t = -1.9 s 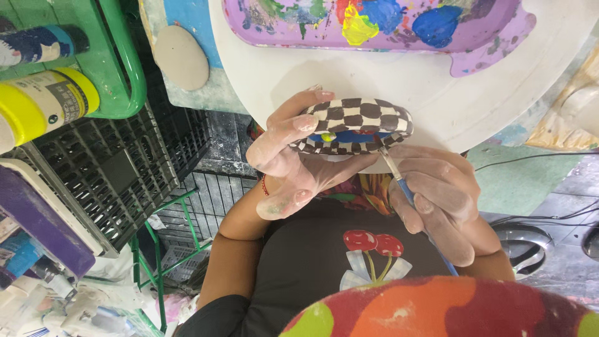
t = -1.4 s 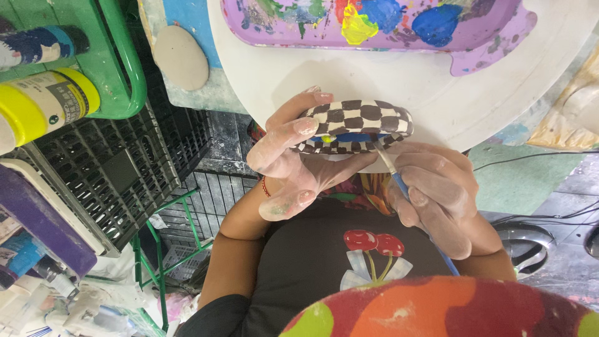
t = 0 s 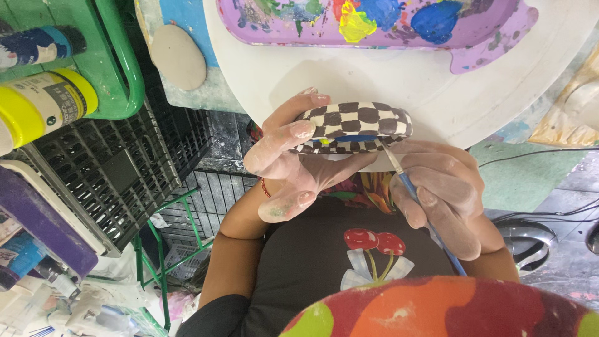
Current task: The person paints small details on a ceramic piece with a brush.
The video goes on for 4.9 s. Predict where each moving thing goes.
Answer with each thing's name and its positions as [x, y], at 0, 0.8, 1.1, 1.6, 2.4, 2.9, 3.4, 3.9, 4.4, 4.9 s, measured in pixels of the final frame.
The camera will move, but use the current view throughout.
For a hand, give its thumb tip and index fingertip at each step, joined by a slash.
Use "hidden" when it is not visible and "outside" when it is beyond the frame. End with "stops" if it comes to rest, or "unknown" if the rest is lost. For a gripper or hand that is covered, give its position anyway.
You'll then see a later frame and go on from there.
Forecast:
checkered ceramic dish with blue interior: [351, 128] [347, 126] [364, 127] [363, 128] [358, 132] stops
blue-handled paintbrush: [422, 206] [451, 214] [500, 170] [495, 131] [477, 116] [476, 117] [471, 119] stops
left hand: [370, 149]/[300, 123] [377, 156]/[294, 125] [344, 182]/[316, 78] [377, 174]/[337, 148] [378, 184]/[342, 119] [379, 196]/[343, 119] [378, 193]/[337, 119] stops
right hand: [385, 180]/[427, 188] [429, 203]/[457, 190] [526, 181]/[491, 147] [494, 138]/[485, 119] [457, 126]/[459, 115] [455, 133]/[459, 116] [445, 139]/[454, 119] [454, 130]/[460, 114] [440, 143]/[449, 123] [458, 134]/[461, 117]

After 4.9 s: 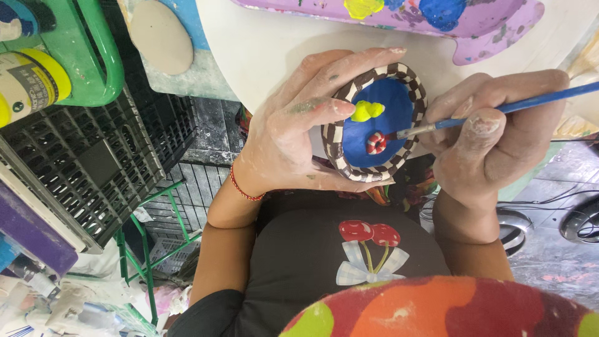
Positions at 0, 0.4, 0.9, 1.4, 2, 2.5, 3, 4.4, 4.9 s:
checkered ceramic dish with blue interior: [374, 122] [373, 122] [373, 121] [372, 121] [374, 121] [367, 107] [369, 108] [371, 111] [372, 113]
blue-handled paintbrush: [492, 111] [490, 119] [492, 115] [490, 120] [495, 119] [459, 205] [448, 202] [465, 202] [476, 204]
left hand: [388, 185]/[361, 104] [388, 185]/[357, 108] [385, 187]/[369, 104] [391, 185]/[363, 105] [391, 182]/[375, 97] [367, 141]/[355, 157] [368, 135]/[354, 161] [356, 153]/[361, 97] [354, 157]/[360, 95]
right hand: [485, 123]/[480, 104] [467, 139]/[473, 111] [481, 132]/[485, 104] [465, 142]/[474, 110] [486, 132]/[509, 92] [432, 161]/[469, 174] [410, 161]/[445, 167] [427, 159]/[454, 161] [428, 152]/[460, 156]

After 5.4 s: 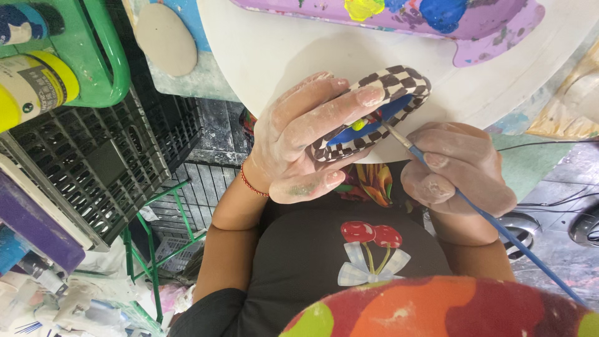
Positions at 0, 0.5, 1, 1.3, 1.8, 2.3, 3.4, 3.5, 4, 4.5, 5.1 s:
checkered ceramic dish with blue interior: [370, 114] [370, 114] [371, 113] [370, 113] [374, 104] [378, 113] [382, 114] [383, 115] [368, 120] stops
blue-handled paintbrush: [477, 209] [483, 209] [495, 208] [495, 218] [493, 193] [506, 137] [536, 122] [538, 129] [578, 26] [587, 25] [579, 22]
left hand: [346, 160]/[355, 95] [345, 158]/[355, 97] [356, 155]/[362, 99] [373, 143]/[362, 108] [360, 142]/[357, 73] [372, 164]/[347, 113] [380, 169]/[381, 105] [379, 164]/[381, 101] [368, 172]/[348, 119] [373, 176]/[357, 100] [376, 174]/[358, 102]
right hand: [423, 167]/[457, 158] [425, 153]/[463, 159] [453, 157]/[484, 160] [435, 155]/[476, 165] [450, 153]/[481, 156] [464, 130]/[543, 136] [480, 113]/[574, 146] [493, 119]/[566, 147] outside [553, 8]/outside [553, 3]/outside

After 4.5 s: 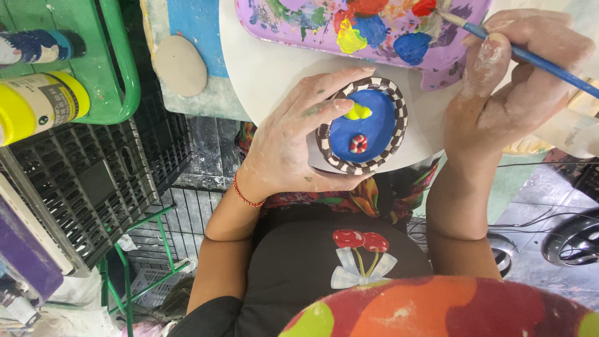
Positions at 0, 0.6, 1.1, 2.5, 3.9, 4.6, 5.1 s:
blue-handled paintbrush: [518, 51] [513, 50] [510, 46] [435, 211] [433, 210] [421, 208] [417, 207]
left hand: [366, 176]/[354, 103] [368, 174]/[355, 104] [365, 171]/[354, 103] [349, 155]/[349, 95] [351, 158]/[353, 98] [349, 166]/[351, 140] [352, 191]/[357, 111]
right hand: [494, 39]/[511, 34] [493, 36]/[511, 31] [494, 37]/[512, 29] [392, 154]/[420, 171] [396, 155]/[419, 172] [396, 178]/[425, 185] [384, 161]/[410, 178]

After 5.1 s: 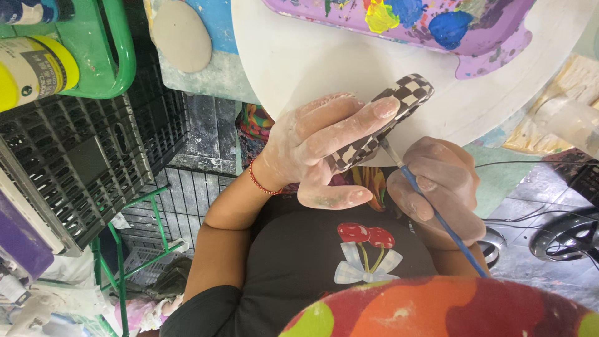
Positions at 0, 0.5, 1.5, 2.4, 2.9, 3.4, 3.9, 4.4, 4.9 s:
checkered ceramic dish with blue interior: [379, 123] [379, 122] [380, 124] [388, 131] [382, 138] [375, 140] stops
blue-handled paintbrush: [433, 209] [429, 209] [432, 209] [494, 162] [485, 153] [477, 138] [474, 143] stops
left hand: [367, 189]/[381, 102] [366, 183]/[387, 129] [372, 182]/[388, 104] [380, 182]/[385, 109] [374, 185]/[379, 111] [369, 186]/[373, 110] [366, 182]/[368, 112] stops
right hand: [400, 157]/[429, 178] [394, 156]/[423, 177] [398, 162]/[429, 178] [514, 170]/[512, 145] [470, 169]/[475, 132] [446, 161]/[453, 127] [437, 162]/[445, 130] stops

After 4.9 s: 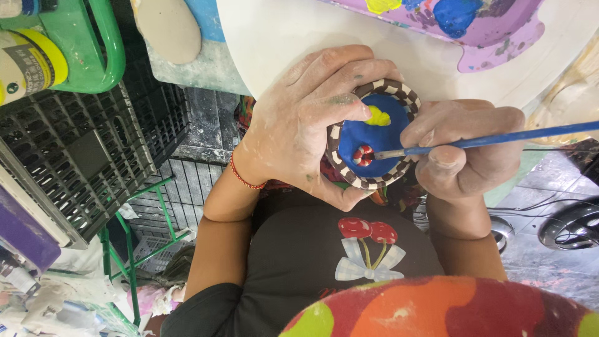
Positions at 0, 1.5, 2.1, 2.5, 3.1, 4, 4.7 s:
checkered ceramic dish with blue interior: [374, 133] [373, 134] [374, 134] [373, 134] [381, 129] [404, 102] [400, 116]
blue-handled paintbrush: [483, 140] [483, 145] [483, 144] [483, 139] [498, 141] [522, 121] [515, 118]
left hand: [368, 179]/[363, 106] [368, 182]/[362, 114] [368, 181]/[368, 107] [373, 182]/[365, 110] [374, 171]/[366, 118] [363, 152]/[388, 122] [385, 165]/[426, 78]
right hand: [443, 162]/[455, 125] [452, 165]/[463, 124] [452, 163]/[466, 124] [452, 159]/[468, 120] [527, 157]/[580, 123] [513, 121]/[593, 116] [502, 106]/[573, 129]

